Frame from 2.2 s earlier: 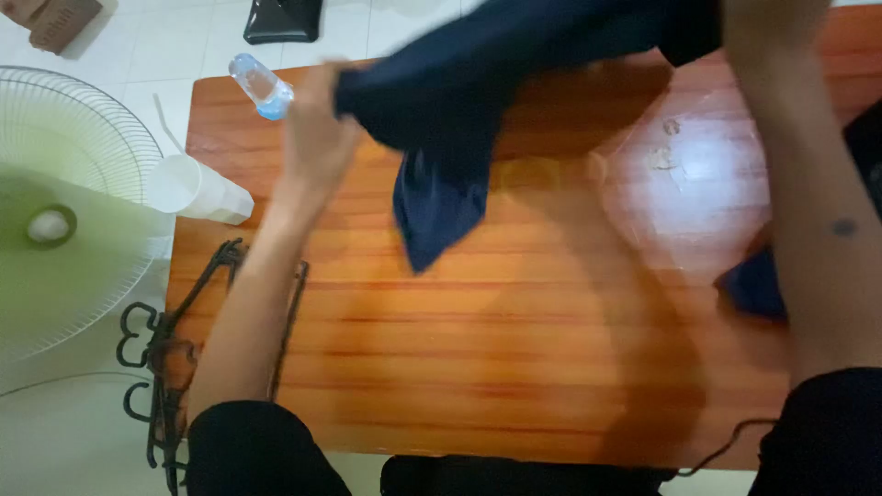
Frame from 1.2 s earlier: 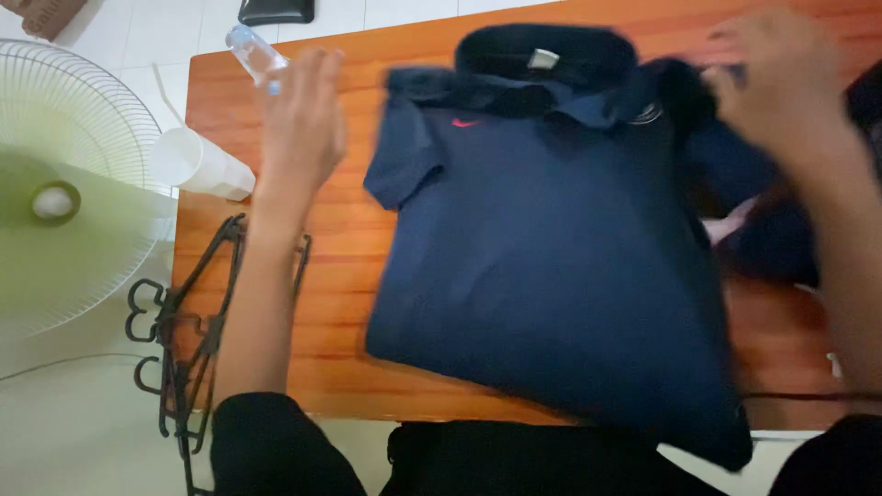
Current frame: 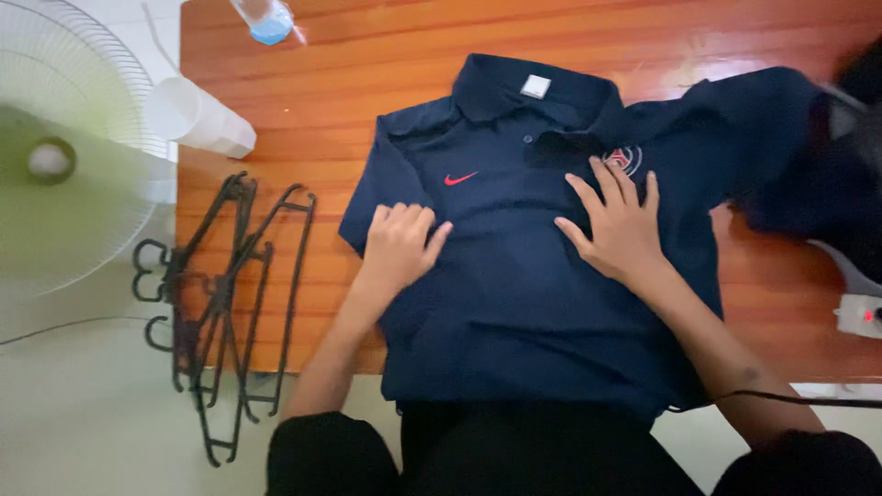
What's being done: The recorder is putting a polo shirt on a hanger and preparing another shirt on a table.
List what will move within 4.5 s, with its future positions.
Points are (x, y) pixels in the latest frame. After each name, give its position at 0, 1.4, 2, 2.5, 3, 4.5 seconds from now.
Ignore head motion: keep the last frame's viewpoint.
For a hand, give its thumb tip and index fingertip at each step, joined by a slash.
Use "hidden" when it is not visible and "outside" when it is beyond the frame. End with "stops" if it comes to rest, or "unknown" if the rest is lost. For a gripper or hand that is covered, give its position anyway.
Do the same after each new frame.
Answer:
black plastic hanger: (223, 298) (146, 353) (209, 254) (481, 38) outside outside
left hand: (448, 233)/(430, 226) (467, 171)/(457, 136) (472, 172)/(469, 154) (481, 192)/(451, 139) (494, 186)/(470, 132) (440, 130)/(447, 131)
right hand: (560, 226)/(574, 178) (256, 265)/(234, 258) (334, 185)/(314, 184) (578, 83)/(574, 70) (635, 63)/(636, 55) (648, 53)/(629, 71)

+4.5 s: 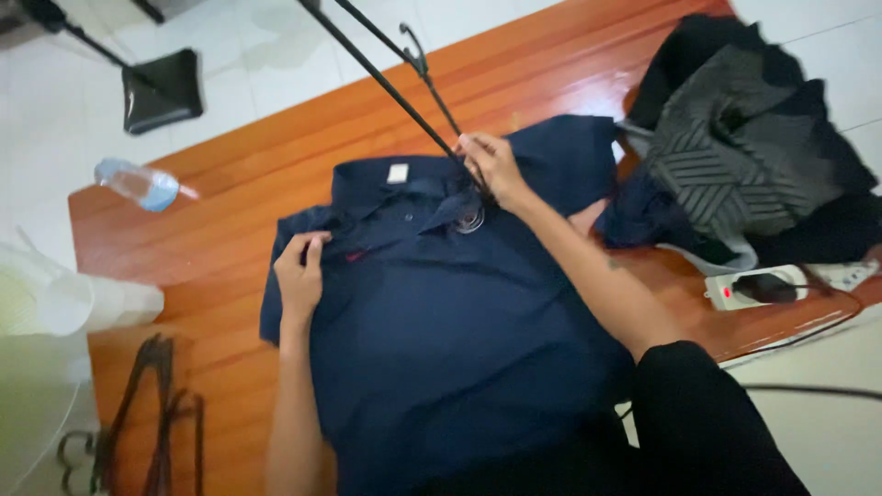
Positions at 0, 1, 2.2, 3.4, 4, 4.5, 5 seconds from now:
navy polo shirt: (455, 310) (490, 305) (478, 307) (486, 301) (476, 298) (474, 304) (479, 295)
black plastic hanger: (418, 66) (475, 94) (394, 164) (348, 172) (379, 166) (401, 184) (425, 117)
left hand: (317, 237)/(325, 235) (376, 200)/(354, 194) (371, 191)/(355, 193) (330, 205)/(329, 179) (351, 198)/(348, 165) (364, 207)/(366, 174) (337, 176)/(309, 141)
right hand: (465, 138)/(459, 153) (557, 121)/(564, 122) (468, 170)/(470, 172) (528, 148)/(531, 135) (459, 161)/(452, 120) (440, 188)/(430, 161) (464, 127)/(472, 122)

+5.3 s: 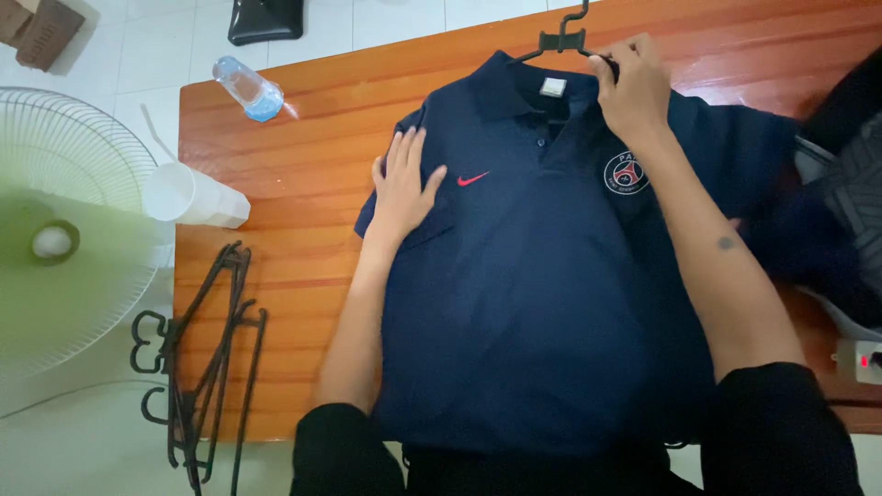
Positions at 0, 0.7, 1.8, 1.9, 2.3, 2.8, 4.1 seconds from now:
navy polo shirt: (544, 255) (514, 264) (506, 257) (505, 256) (506, 257) (518, 254) (531, 280)
black plastic hanger: (561, 44) (492, 86) (480, 66) (488, 49) (500, 63) (519, 101) (519, 101)
left hand: (440, 169)/(417, 132) (387, 216)/(367, 182) (388, 216)/(370, 183) (388, 216)/(371, 183) (371, 215)/(370, 185) (401, 206)/(413, 185) (457, 136)/(431, 129)
right hand: (593, 60)/(601, 57) (550, 65)/(572, 87) (503, 69)/(519, 62) (509, 56)/(527, 49) (517, 62)/(538, 55) (531, 150)/(540, 119) (552, 189)/(555, 177)

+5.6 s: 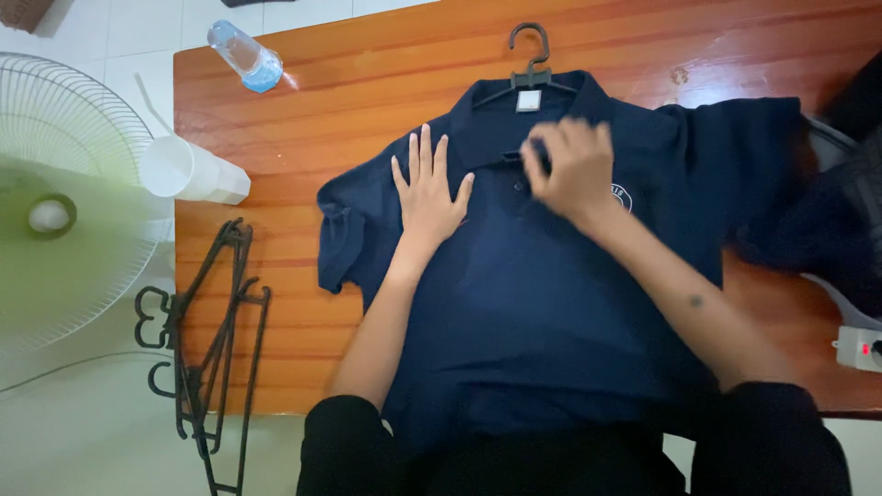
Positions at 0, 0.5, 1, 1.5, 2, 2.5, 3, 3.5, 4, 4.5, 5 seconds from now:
left hand: (469, 178)/(440, 137) (520, 195)/(520, 186) (522, 193)/(519, 190) (518, 191)/(516, 184) (520, 190)/(513, 184) (517, 196)/(512, 186) (519, 196)/(511, 186) (517, 190)/(511, 186) (519, 194)/(512, 190) (523, 198)/(516, 191) (520, 204)/(514, 199)
right hand: (525, 149)/(537, 140) (524, 192)/(549, 194) (536, 194)/(545, 188) (533, 205)/(546, 198) (536, 196)/(541, 190) (535, 199)/(544, 196) (531, 203)/(537, 196) (527, 198)/(533, 191) (530, 199)/(532, 193) (525, 205)/(532, 199) (528, 206)/(534, 200)

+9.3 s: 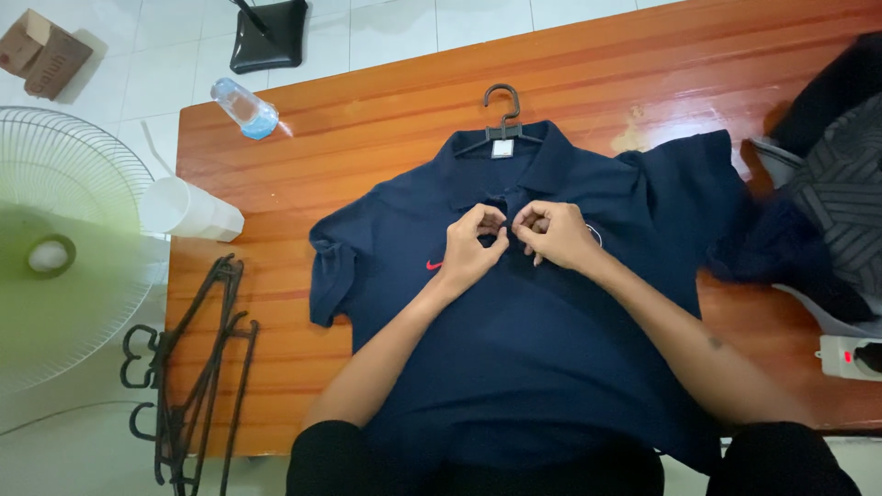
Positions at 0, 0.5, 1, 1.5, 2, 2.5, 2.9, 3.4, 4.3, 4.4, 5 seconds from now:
left hand: (506, 228)/(502, 218) (507, 229)/(505, 222) (506, 230)/(504, 221) (499, 225)/(497, 204) (494, 214)/(499, 193) (498, 207)/(491, 207) (500, 206)/(498, 203) (509, 205)/(507, 201) stops
right hand: (515, 228)/(516, 228) (516, 230)/(517, 229) (515, 233)/(517, 229) (517, 227)/(518, 225) (504, 217)/(513, 192) (511, 216)/(525, 209) (520, 212)/(522, 201) (529, 211)/(529, 201) (524, 214)/(522, 205) stops

